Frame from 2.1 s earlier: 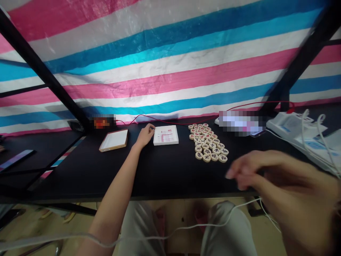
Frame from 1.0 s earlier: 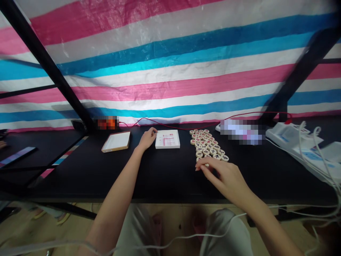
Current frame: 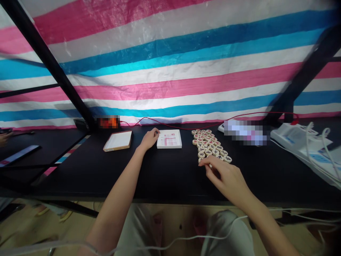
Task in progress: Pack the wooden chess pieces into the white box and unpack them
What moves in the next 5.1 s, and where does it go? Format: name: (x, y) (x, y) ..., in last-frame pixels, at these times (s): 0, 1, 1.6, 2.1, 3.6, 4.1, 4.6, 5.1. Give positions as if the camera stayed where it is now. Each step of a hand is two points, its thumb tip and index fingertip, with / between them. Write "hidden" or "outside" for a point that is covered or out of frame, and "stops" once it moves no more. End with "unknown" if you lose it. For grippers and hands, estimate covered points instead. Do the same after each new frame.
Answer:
round wooden chess piece: (201, 160) (201, 160) (201, 160) (201, 160) (201, 160) (201, 160) (199, 162) (173, 135)
right hand: (208, 168)/(201, 167) (209, 168)/(201, 166) (210, 168)/(200, 166) (210, 166)/(201, 164) (208, 165)/(203, 162) (205, 167)/(200, 162) (201, 164)/(199, 160) (173, 137)/(174, 135)

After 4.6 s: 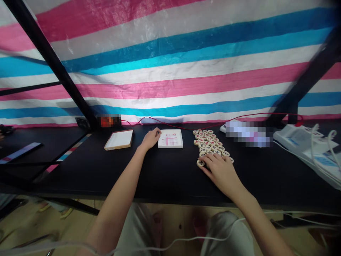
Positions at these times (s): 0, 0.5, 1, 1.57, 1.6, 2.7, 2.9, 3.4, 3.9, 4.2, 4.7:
round wooden chess piece: (200, 163) (174, 135) (164, 140) (163, 142) (163, 142) (162, 146) stops
right hand: (203, 164)/(200, 161) (175, 137)/(175, 135) (164, 141)/(164, 139) (163, 144)/(163, 141) (163, 144)/(162, 141) (166, 141)/(163, 142) (166, 141)/(163, 142) (167, 140)/(162, 141) (167, 141)/(162, 141) (184, 147)/(180, 144) (210, 167)/(203, 163)

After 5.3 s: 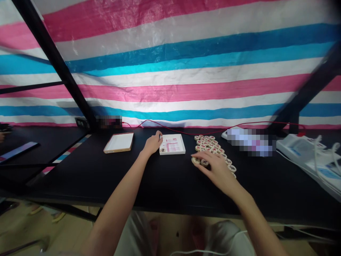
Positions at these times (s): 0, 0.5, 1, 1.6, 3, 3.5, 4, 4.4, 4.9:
round wooden chess piece: (196, 161) (170, 147) (169, 150) stops
round wooden chess piece: (205, 162) (205, 162) (205, 162) (205, 162) (205, 162) (205, 162) (205, 162) (206, 163) (187, 145)
right hand: (196, 163)/(192, 158) (170, 149)/(167, 146) (171, 148)/(168, 147) (179, 142)/(175, 142) (176, 143)/(173, 140) (208, 173)/(199, 170) (210, 169)/(203, 161) (209, 166)/(203, 162) (187, 148)/(184, 144)

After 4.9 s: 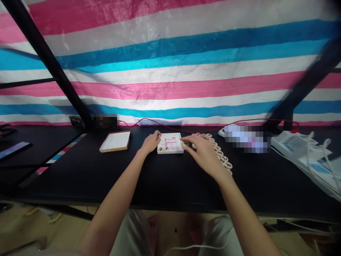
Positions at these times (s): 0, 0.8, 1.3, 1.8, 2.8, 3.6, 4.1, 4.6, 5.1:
round wooden chess piece: (184, 143) (176, 147) (174, 149) stops
round wooden chess piece: hidden hidden hidden hidden (216, 172) (218, 175) (215, 174) (180, 139) (180, 145)
right hand: (184, 145)/(181, 142) (177, 148)/(174, 146) (177, 147)/(172, 146) (199, 157)/(195, 153) (221, 175)/(214, 166) (221, 178)/(215, 168) (217, 177)/(213, 167) (180, 141)/(177, 137) (180, 147)/(178, 144)

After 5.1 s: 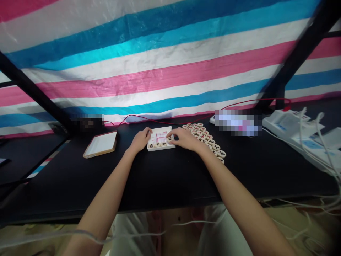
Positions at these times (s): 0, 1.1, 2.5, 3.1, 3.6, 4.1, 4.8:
round wooden chess piece: (220, 161) (220, 161) (220, 161) (220, 161) (219, 162) (218, 163) (179, 137)
left hand: (149, 134)/(151, 134) (150, 135)/(152, 134) (155, 144)/(152, 132) (155, 145)/(152, 132) (153, 137)/(151, 130) (151, 132)/(149, 129) (152, 133)/(151, 130)
right hand: (170, 141)/(168, 138) (170, 140)/(170, 143) (166, 143)/(165, 145) (162, 148)/(159, 147) (202, 155)/(197, 150) (224, 171)/(218, 166) (180, 140)/(178, 135)

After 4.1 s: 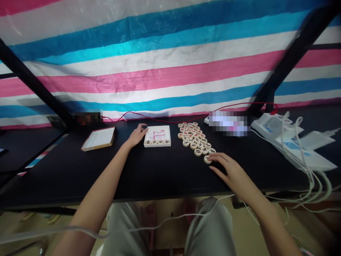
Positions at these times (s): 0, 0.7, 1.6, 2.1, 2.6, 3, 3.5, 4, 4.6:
round wooden chess piece: (208, 159) (174, 134) (169, 138) stops
round wooden chess piece: (186, 142) (186, 142) (186, 142) (186, 142) (186, 142) (186, 143) (168, 137) (162, 136) (162, 137)
right hand: (212, 166)/(207, 161) (174, 137)/(173, 132) (167, 137)/(167, 139) (169, 135)/(168, 135) (192, 146)/(186, 141) (190, 147)/(185, 142) (168, 139)/(169, 134) (160, 136)/(160, 132) (162, 137)/(161, 138)

